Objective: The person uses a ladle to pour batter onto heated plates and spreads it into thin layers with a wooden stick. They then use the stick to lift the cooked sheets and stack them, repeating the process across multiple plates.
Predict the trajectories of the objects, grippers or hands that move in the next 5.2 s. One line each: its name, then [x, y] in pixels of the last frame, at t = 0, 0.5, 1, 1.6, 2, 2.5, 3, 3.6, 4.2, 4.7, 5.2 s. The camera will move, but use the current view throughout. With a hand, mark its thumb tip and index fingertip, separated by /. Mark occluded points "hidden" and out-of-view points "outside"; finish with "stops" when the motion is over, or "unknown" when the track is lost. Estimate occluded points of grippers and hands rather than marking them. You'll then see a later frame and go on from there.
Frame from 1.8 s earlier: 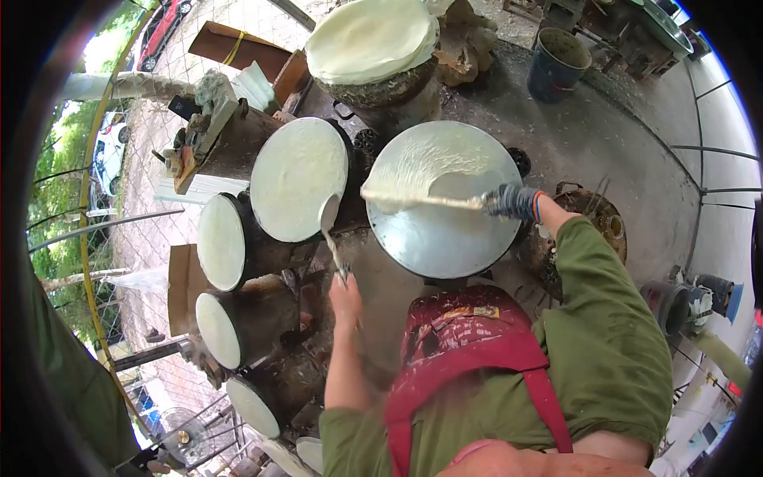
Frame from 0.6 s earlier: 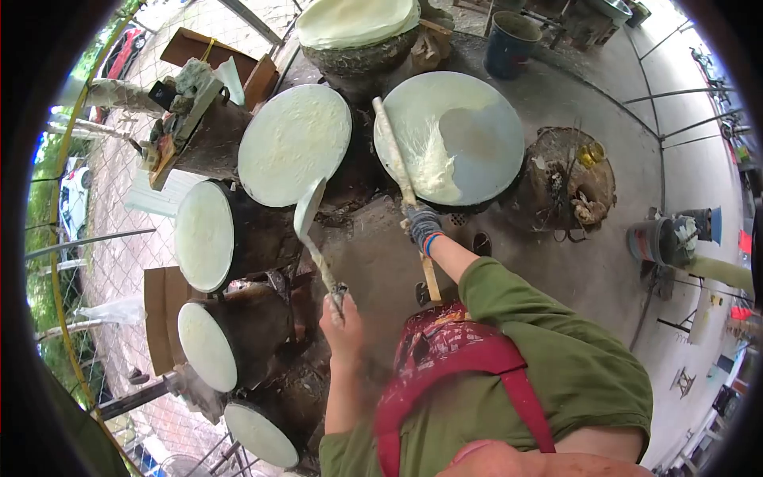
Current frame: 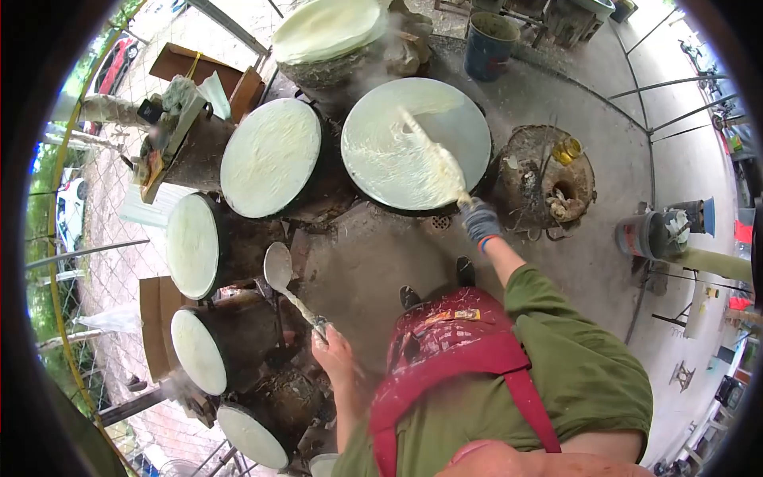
metal ladle: [298, 303] [356, 287] [356, 300] [383, 248] [382, 192] [408, 152] [401, 164] [285, 328] outside [262, 468] [250, 457]
long flat wooden stick: [451, 174] [479, 148] [454, 96] [488, 157] [482, 144] [458, 199] [478, 173] [425, 219] [243, 317] [182, 328] [143, 247]
thin round pancake sheet: [192, 246] [192, 246] [192, 246] [192, 246] [192, 246] [192, 246] [192, 246] [192, 246] [192, 246] [188, 255] [193, 213]
left hand: [331, 326]/[332, 329] [390, 309]/[395, 310] [391, 323]/[394, 325] [417, 278]/[421, 278] [404, 223]/[409, 231] [418, 159]/[423, 165] [386, 181]/[391, 187] [302, 359]/[315, 353] outside [275, 476]/[268, 469] [260, 467]/[256, 460]
right hand: [459, 202]/[465, 207] [495, 169]/[497, 174] [476, 112]/[480, 105] [508, 182]/[503, 186] [493, 161]/[489, 160] [467, 210]/[465, 213] [491, 189]/[487, 189] [470, 228]/[467, 223] [258, 322]/[252, 306] [194, 326]/[187, 310] [149, 239]/[148, 239]

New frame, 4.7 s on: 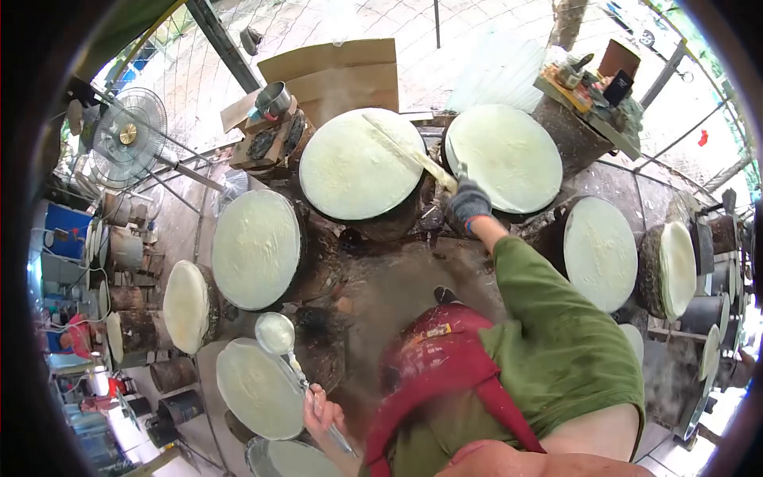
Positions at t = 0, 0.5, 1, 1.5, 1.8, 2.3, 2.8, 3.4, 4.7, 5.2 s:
metal ladle: [297, 371] [308, 353] outside outside outside outside outside outside [317, 459] outside
long flat wooden stick: [432, 168] [513, 92] [250, 224] [259, 448] [243, 450] [210, 365] [204, 404] [123, 369] [326, 453] outside
thin round pancake sheet: [503, 157] [536, 152] [301, 141] [249, 415] [244, 418] [270, 385] [274, 383] [188, 313] stops
thin round pancake sheet: [260, 389] [260, 389] [260, 389] [260, 389] [260, 389] [269, 387] [256, 407] hidden hidden hidden
left hand: [302, 396]/[313, 389] [315, 385]/[323, 376] outside outside outside outside outside outside [326, 466]/[330, 468] outside
right hand: [446, 195]/[462, 180] [528, 107]/[524, 101] [295, 208]/[281, 200] [265, 441]/[255, 437] [254, 445]/[240, 437] [218, 366]/[210, 354] [209, 396]/[197, 391] [118, 357]/[116, 355] [351, 468]/[342, 457] outside

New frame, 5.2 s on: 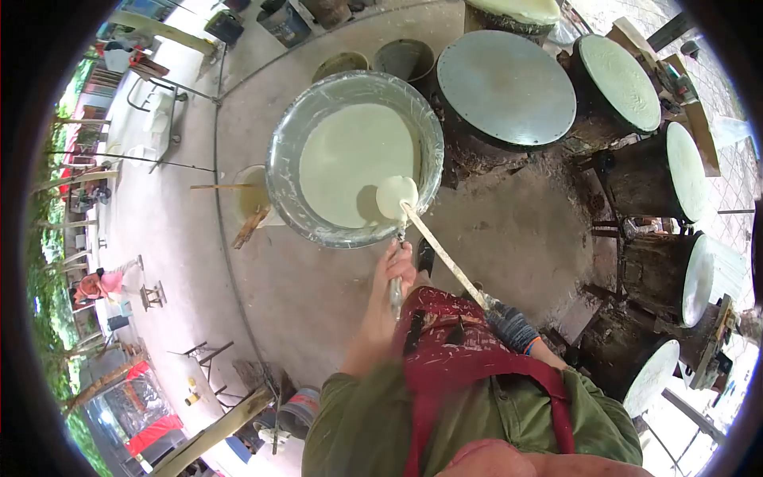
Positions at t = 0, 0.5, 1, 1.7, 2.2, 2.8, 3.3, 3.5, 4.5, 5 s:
metal ladle: [399, 235] [248, 105] [456, 7] [464, 24] [407, 73] [432, 113] [447, 126] [452, 127] [488, 142] [360, 142]
long flat wooden stick: [460, 277] [507, 160] [571, 134] [551, 80] [556, 74] [542, 65] [542, 51] [535, 82] [561, 99] [467, 125]
left hand: [391, 242]/[403, 246] [237, 133]/[261, 133] [452, 12]/[465, 26] [489, 50]/[477, 48] [424, 97]/[423, 105] [459, 129]/[458, 140] [473, 140]/[479, 152] [476, 139]/[480, 150] [493, 171]/[480, 169] [384, 171]/[387, 173]
right hand: [488, 320]/[488, 307] [518, 229]/[527, 210] [575, 173]/[574, 167] [566, 104]/[564, 106] [565, 95]/[564, 99] [564, 79]/[557, 74] [566, 67]/[564, 69] [562, 88]/[556, 87] [595, 105]/[583, 106] [464, 130]/[472, 139]

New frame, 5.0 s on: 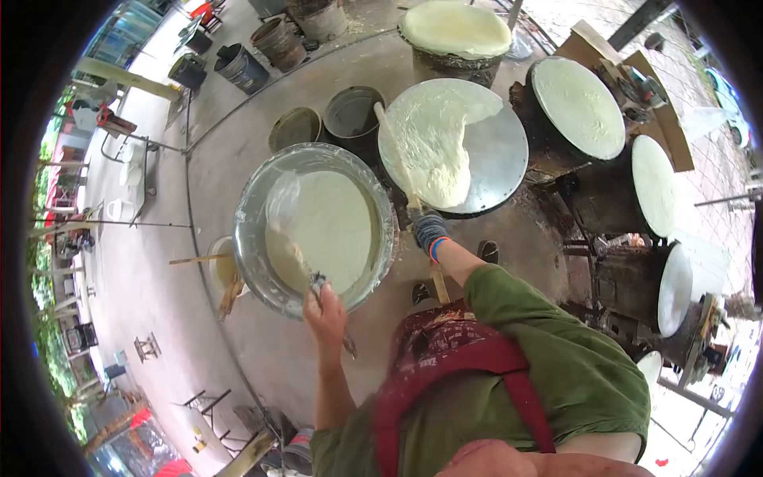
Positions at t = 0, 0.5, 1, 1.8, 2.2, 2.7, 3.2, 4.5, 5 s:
metal ladle: [302, 262] [331, 296] [417, 273] [452, 252] [473, 134] [466, 145] [487, 138] [703, 272] [692, 232]
long flat wooden stick: [412, 199] [452, 205] [518, 169] [529, 140] [543, 153] [502, 186] [504, 194] [674, 314] [676, 313]
left hand: [326, 288]/[330, 287] [354, 317]/[357, 316] [443, 297]/[444, 296] [471, 271]/[475, 281] [481, 147]/[483, 159] [469, 161]/[472, 168] [473, 150]/[481, 164] [696, 282]/[695, 274] [685, 237]/[684, 235]
right hand: [408, 208]/[419, 211] [467, 229]/[473, 230] [535, 195]/[535, 192] [550, 165]/[544, 152] [556, 177]/[551, 182] [514, 216]/[508, 221] [518, 228]/[515, 225] [672, 315]/[666, 314] [673, 318]/[671, 319]

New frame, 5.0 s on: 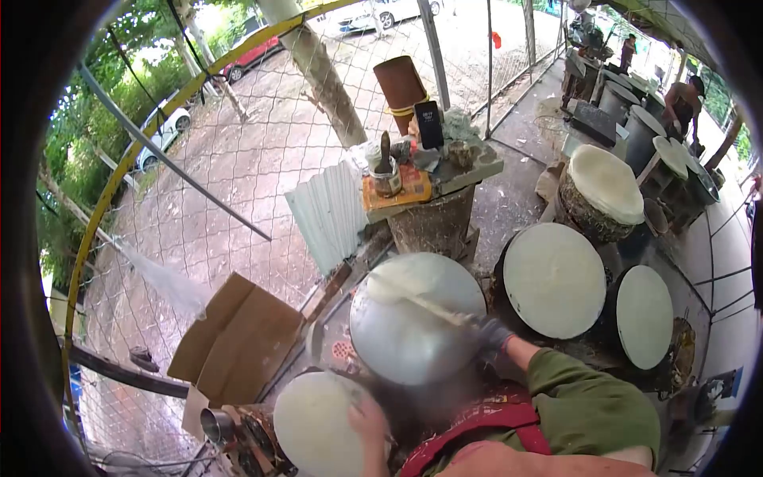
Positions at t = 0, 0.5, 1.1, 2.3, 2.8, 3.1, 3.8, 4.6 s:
metal ladle: [340, 379] [349, 402] [379, 419] [391, 388] [378, 420] [342, 456] [402, 444] [426, 431]
long flat wooden stick: [451, 316] [451, 280] [437, 312] [443, 317] [436, 390] [439, 380] [471, 373] [447, 269]
left hand: [361, 399]/[359, 401] [372, 414]/[372, 416] [405, 428]/[406, 429] [405, 410]/[400, 415] [393, 447]/[389, 448] [364, 472]/[366, 473] [430, 454]/[431, 454] [453, 441]/[455, 440]
right hand: [465, 327]/[463, 320] [470, 296]/[465, 294] [468, 301]/[461, 301] [474, 303]/[475, 303] [433, 386]/[428, 388] [431, 383]/[436, 386] [489, 369]/[492, 362] [449, 278]/[454, 268]

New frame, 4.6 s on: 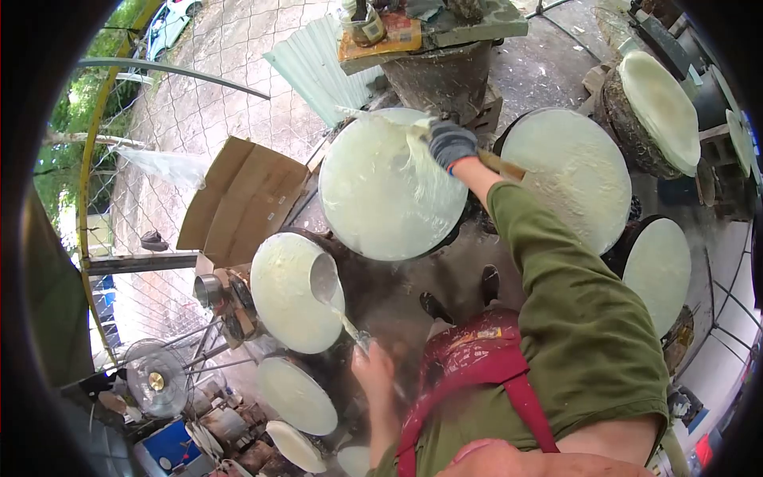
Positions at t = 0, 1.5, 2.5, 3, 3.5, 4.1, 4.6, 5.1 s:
metal ladle: [347, 322] [353, 237] [503, 355] [491, 372] [443, 320] [455, 275] [479, 308] [454, 370]
long flat wooden stick: [423, 132] [424, 258] [606, 334] [585, 335] [599, 334] [624, 277] [612, 263] [588, 271]
left hand: [372, 341]/[376, 341] [353, 247]/[361, 250] [462, 381]/[489, 387] [460, 391]/[488, 396] [419, 343]/[443, 347] [427, 308]/[450, 310] [459, 352]/[489, 348] [448, 406]/[469, 394]
right hand: [422, 143]/[433, 133] [431, 266]/[428, 270] [594, 366]/[608, 358] [582, 370]/[592, 361] [587, 367]/[598, 359] [616, 301]/[627, 293] [623, 293]/[633, 267] [609, 256]/[596, 241]

